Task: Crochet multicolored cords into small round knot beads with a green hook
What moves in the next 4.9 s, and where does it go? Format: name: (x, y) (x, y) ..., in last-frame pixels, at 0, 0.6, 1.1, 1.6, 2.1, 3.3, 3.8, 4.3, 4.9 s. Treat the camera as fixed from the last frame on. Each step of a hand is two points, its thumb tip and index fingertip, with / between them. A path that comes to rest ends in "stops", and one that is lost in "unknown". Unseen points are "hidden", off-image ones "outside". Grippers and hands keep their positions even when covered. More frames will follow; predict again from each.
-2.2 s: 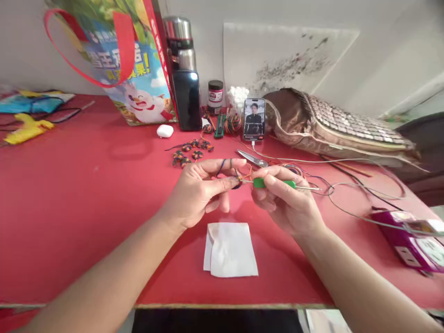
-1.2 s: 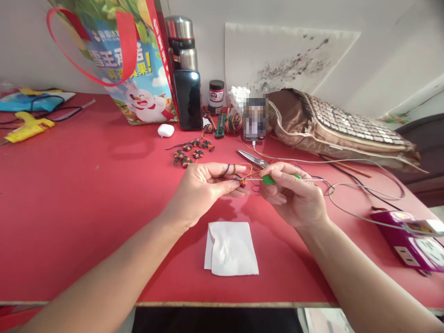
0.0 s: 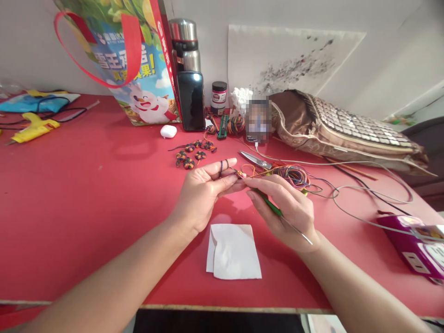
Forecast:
green-handled crochet hook: (272, 206) (275, 204) (277, 197) (280, 197) (289, 189) (297, 188) (287, 186) (280, 183) (276, 181)
multicolored cord knot bead in progress: (239, 175) (239, 178) (237, 177) (236, 177) (238, 185) (254, 196) (251, 185) (247, 181) (243, 175)
left hand: (239, 175)/(238, 162) (244, 178)/(244, 161) (241, 176)/(244, 167) (237, 176)/(240, 159) (237, 183)/(252, 175) (262, 189)/(266, 179) (262, 181)/(258, 165) (260, 178)/(253, 165) (253, 172)/(244, 155)
right hand: (250, 194)/(239, 183) (252, 188)/(241, 185) (254, 187)/(245, 185) (256, 187)/(248, 187) (265, 184)/(262, 184) (287, 184)/(278, 187) (280, 179)/(269, 182) (270, 174)/(261, 177) (269, 169)/(259, 170)

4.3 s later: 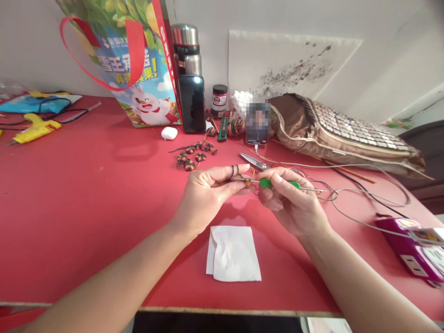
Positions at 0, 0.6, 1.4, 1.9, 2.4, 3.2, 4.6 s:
green-handled crochet hook: (280, 185) (275, 183) (275, 193) (286, 189) (293, 192) (282, 181) (280, 176)
multicolored cord knot bead in progress: (248, 183) (243, 177) (240, 175) (238, 176) (235, 187) (247, 185) (241, 186)
left hand: (260, 180)/(253, 167) (253, 174)/(245, 157) (248, 175)/(240, 156) (249, 183)/(244, 157) (238, 191)/(248, 171) (254, 185)/(254, 163) (248, 187)/(245, 182)
right hand: (270, 176)/(261, 179) (269, 171)/(259, 172) (267, 183)/(257, 178) (277, 179)/(267, 178) (283, 182)/(270, 184) (276, 170)/(265, 171) (275, 156)/(260, 179)

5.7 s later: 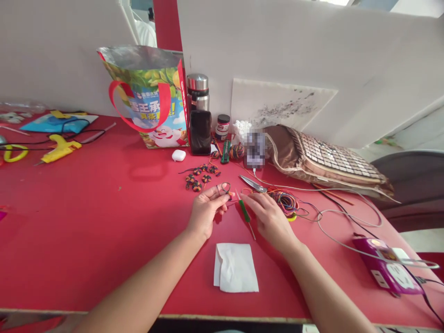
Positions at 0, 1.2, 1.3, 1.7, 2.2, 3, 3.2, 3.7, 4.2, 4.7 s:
multicolored cord knot bead in progress: (231, 195) (244, 199) (245, 202) (238, 204) (238, 204) (243, 204) stops
left hand: (234, 196)/(228, 187) (243, 193)/(241, 189) (250, 203)/(245, 192) (253, 213)/(247, 203) (244, 203)/(238, 203) (246, 201)/(235, 210) (249, 205)/(236, 211) (245, 199)/(237, 208) stops
right hand: (257, 208)/(238, 197) (247, 197)/(247, 207) (242, 203)/(242, 208) (239, 203)/(236, 203) (240, 201)/(243, 205) (249, 194)/(248, 205) (243, 201)/(246, 207) (247, 195)/(252, 209) (244, 200)/(251, 207) (239, 207)/(245, 210)

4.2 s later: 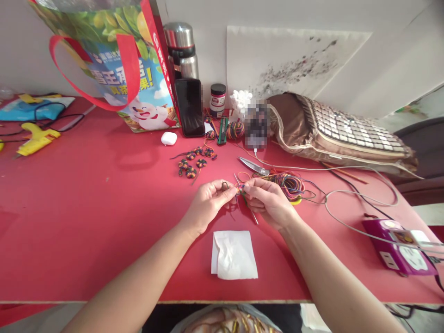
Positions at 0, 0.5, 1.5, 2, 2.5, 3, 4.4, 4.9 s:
multicolored cord knot bead in progress: (240, 189) (238, 190) (234, 188) (231, 188) (231, 183) (236, 188) (237, 189) (233, 187)
left hand: (242, 186)/(234, 196) (243, 188)/(232, 193) (241, 185)/(231, 194) (237, 183)/(229, 191) (237, 183)/(232, 188) (241, 185)/(238, 196) (242, 190)/(232, 194) (236, 183)/(226, 190)
right hand: (241, 187)/(248, 193) (234, 195)/(242, 198) (231, 194)/(238, 198) (233, 203)/(238, 209) (251, 187)/(254, 192) (244, 187)/(247, 191) (234, 190)/(241, 192) (241, 186)/(244, 187)

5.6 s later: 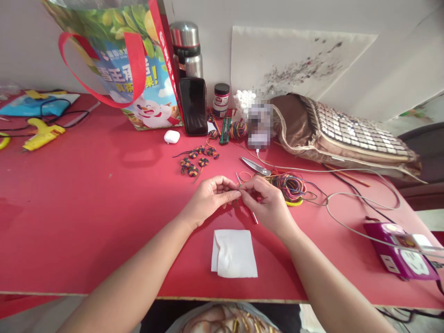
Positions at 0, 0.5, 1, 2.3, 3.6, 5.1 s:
multicolored cord knot bead in progress: (240, 191) (237, 187) (235, 187) (234, 184) (238, 187) (242, 190)
left hand: (247, 193)/(236, 190) (243, 192)/(232, 186) (244, 193)/(235, 189) (245, 184)/(232, 193) (242, 181)/(235, 185) (247, 191)/(243, 196)
right hand: (240, 192)/(240, 195) (242, 189)/(246, 195) (238, 192)/(243, 198) (243, 192)/(245, 198) (254, 183)/(258, 190) (253, 177)/(258, 184)

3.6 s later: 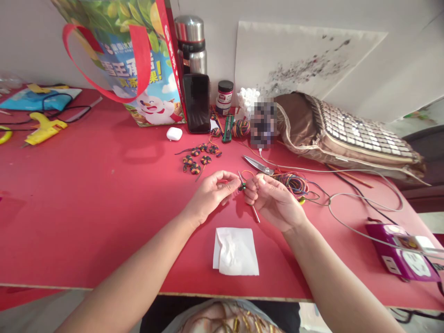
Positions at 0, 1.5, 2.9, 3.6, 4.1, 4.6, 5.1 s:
left hand: (246, 179)/(237, 183) (250, 190)/(246, 195) (247, 187)/(235, 193) (250, 189)/(235, 194) (249, 184)/(235, 193) (249, 188)/(232, 191) (246, 190)/(231, 191)
right hand: (258, 181)/(261, 188) (257, 176)/(261, 183) (238, 191)/(241, 193) (238, 191)/(243, 194) (240, 191)/(244, 194) (238, 198)/(244, 205) (243, 199)/(251, 205)

